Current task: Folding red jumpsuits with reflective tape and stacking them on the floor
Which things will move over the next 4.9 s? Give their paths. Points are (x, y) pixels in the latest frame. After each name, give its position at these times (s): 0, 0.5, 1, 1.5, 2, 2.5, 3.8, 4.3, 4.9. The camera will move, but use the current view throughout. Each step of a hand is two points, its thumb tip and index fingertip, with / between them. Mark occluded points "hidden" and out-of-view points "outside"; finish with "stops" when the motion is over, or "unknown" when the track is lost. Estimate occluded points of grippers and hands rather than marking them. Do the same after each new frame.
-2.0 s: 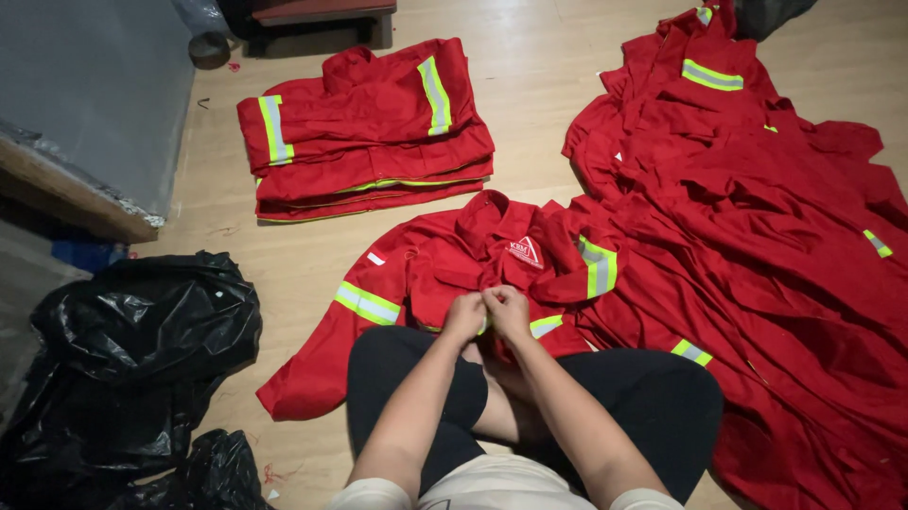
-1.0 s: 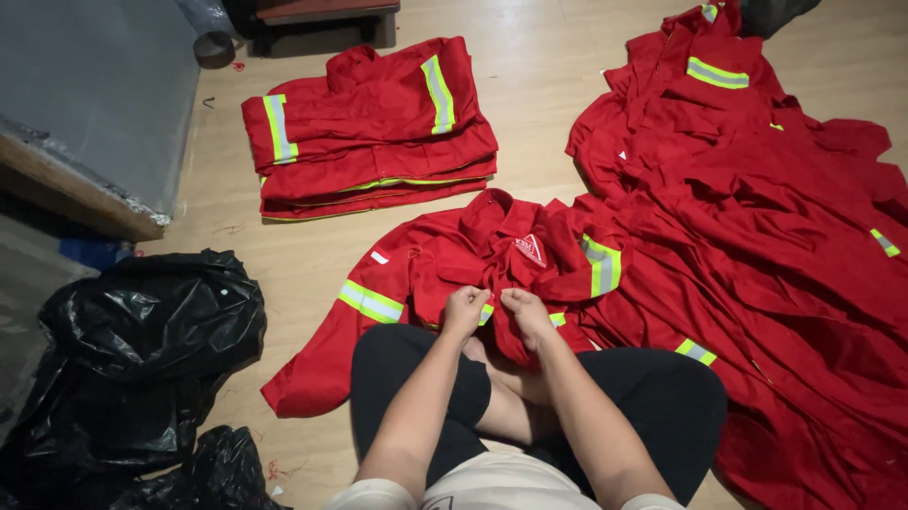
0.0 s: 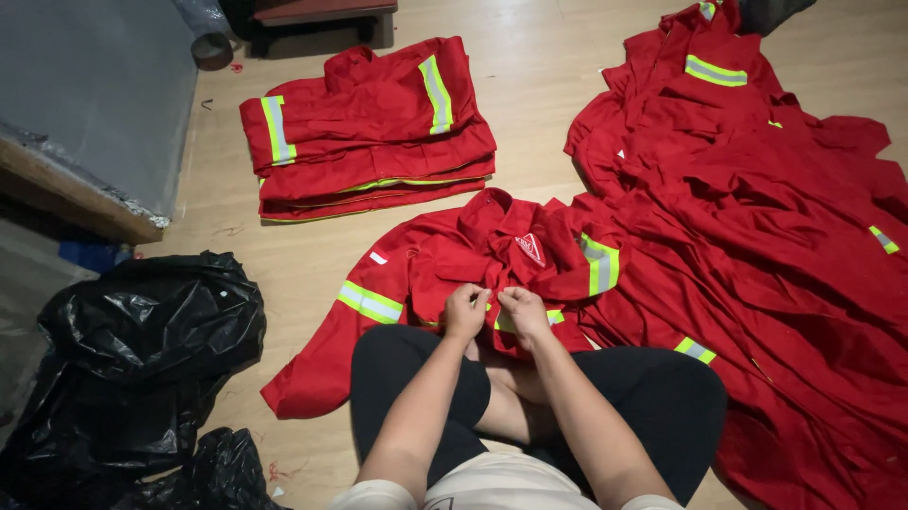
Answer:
left hand: (489, 291)/(485, 292) (489, 290)/(487, 293) (487, 293)/(488, 298) (485, 293)/(487, 299) (480, 289)/(476, 287) (482, 285)/(481, 283) (492, 302)/(489, 287) (494, 312)/(492, 289) (436, 286)/(416, 289)
right hand: (499, 293)/(502, 294) (499, 296)/(497, 295) (490, 303)/(493, 303) (488, 298)/(493, 303) (479, 298)/(485, 298) (485, 292)/(485, 294) (494, 305)/(496, 304) (505, 293)/(501, 294) (549, 270)/(568, 279)

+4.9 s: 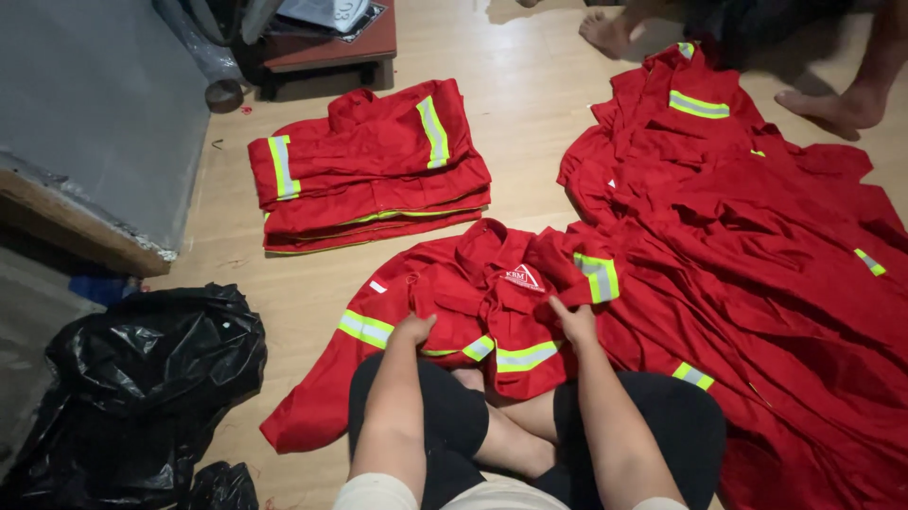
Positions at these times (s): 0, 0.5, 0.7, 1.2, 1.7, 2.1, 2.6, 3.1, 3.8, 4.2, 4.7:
red jumpsuit top with reflective tape and chest logo: (488, 307) (493, 311) (492, 310) (483, 252) (479, 259) (476, 255) (478, 261) (477, 261) (488, 258) (486, 272) (487, 271)
left hand: (439, 313)/(419, 317) (447, 315)/(435, 322) (453, 294)/(428, 292) (383, 238)/(345, 231) (460, 324)/(444, 311) (461, 332)/(446, 325) (445, 321)/(444, 324) (452, 312)/(452, 317) (496, 319)/(495, 319) (475, 316)/(482, 308) (477, 316)/(481, 319)
right hand: (549, 296)/(569, 305) (533, 313)/(552, 304) (533, 303)/(545, 313) (593, 225)/(627, 221) (561, 328)/(571, 298) (486, 380)/(484, 377) (483, 353)/(483, 345) (476, 341)/(474, 331) (515, 299)/(518, 293) (499, 334)/(494, 323) (492, 326)/(495, 325)

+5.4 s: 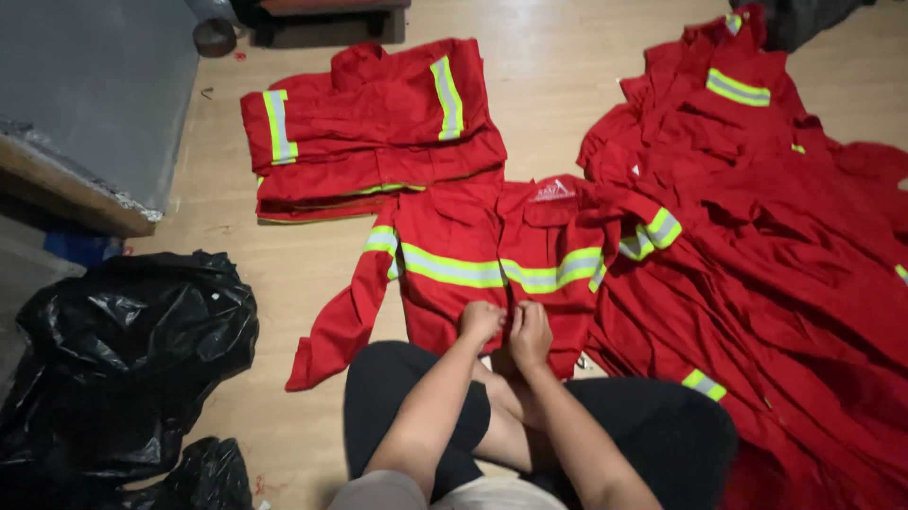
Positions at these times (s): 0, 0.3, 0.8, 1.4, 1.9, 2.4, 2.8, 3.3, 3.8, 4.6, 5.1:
left hand: (507, 310)/(506, 316) (502, 315)/(503, 316) (498, 325)/(497, 327) (511, 326)/(507, 331) (509, 326)/(506, 331) (506, 329)/(504, 334) (504, 324)/(505, 326) (509, 318)/(506, 321) (504, 317)/(498, 307) (509, 315)/(502, 302) (511, 317)/(505, 291)
right hand: (519, 308)/(519, 305) (508, 321)/(506, 315) (509, 334)/(505, 327) (511, 325)/(510, 324) (510, 326)/(511, 324) (507, 331)/(507, 331) (508, 326)/(507, 326) (507, 327)/(509, 326) (505, 329)/(510, 330) (510, 320)/(513, 324) (514, 316)/(516, 313)

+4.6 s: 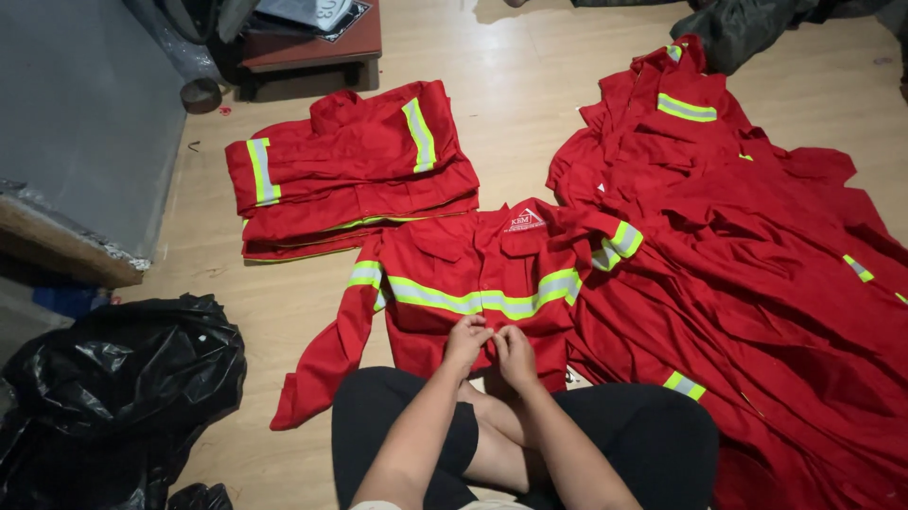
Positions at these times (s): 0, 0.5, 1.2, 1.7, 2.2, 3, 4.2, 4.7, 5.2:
left hand: (493, 330)/(486, 318) (495, 331)/(488, 307) (482, 338)/(488, 311) (463, 317)/(469, 306) (463, 301)/(465, 301) (484, 318)/(479, 322) (494, 347)/(493, 345) stops
right hand: (494, 334)/(497, 337) (497, 328)/(498, 325) (510, 287)/(510, 295) (524, 257)/(526, 265) (484, 363)/(493, 352) (532, 353)/(538, 349) (505, 358)/(516, 351) (512, 361)/(516, 350) (512, 348)/(512, 346)

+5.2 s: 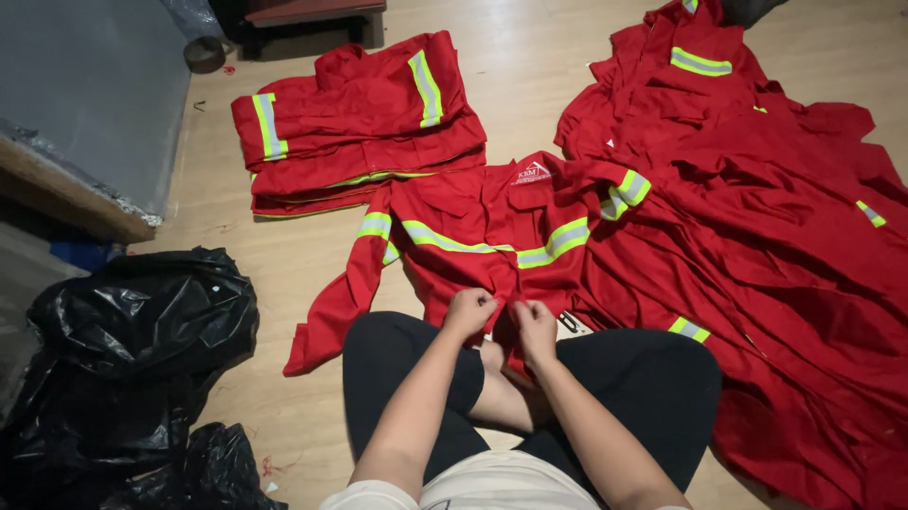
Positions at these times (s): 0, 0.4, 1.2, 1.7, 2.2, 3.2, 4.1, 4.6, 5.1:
right hand: (517, 305)/(517, 304) (503, 311)/(506, 305) (499, 310)/(498, 304) (504, 308)/(499, 307) (509, 304)/(505, 304) (508, 305)/(502, 306) (509, 305)/(511, 308) (511, 303)/(507, 306) (499, 312)/(501, 313)

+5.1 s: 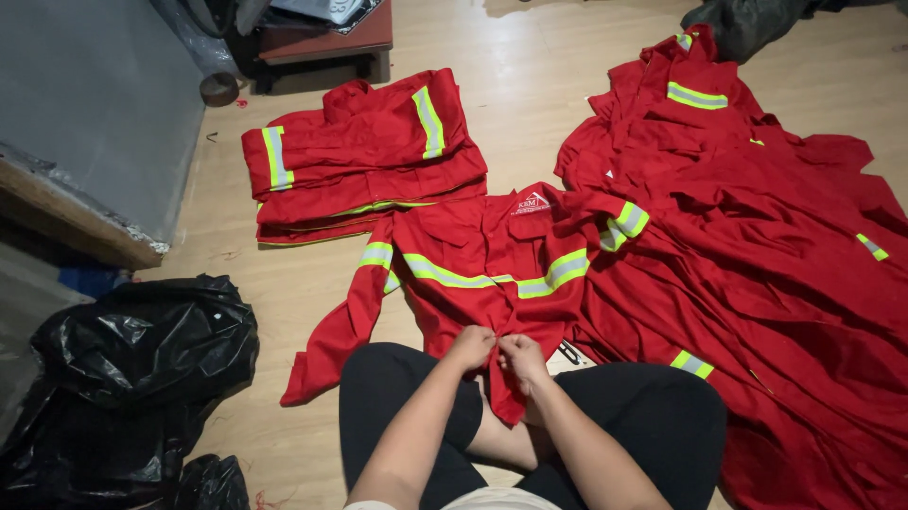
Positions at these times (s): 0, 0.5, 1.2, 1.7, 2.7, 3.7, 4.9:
left hand: (497, 339)/(498, 340) (498, 333)/(498, 341) (503, 329)/(499, 335) (500, 333)/(497, 335) (498, 331)/(497, 332) (499, 324)/(499, 326) (407, 275)/(411, 281)
right hand: (499, 340)/(501, 341) (500, 340)/(502, 338) (500, 337)/(505, 337) (495, 341)/(502, 338) (494, 339)/(500, 340) (500, 328)/(506, 325) (561, 286)/(573, 282)

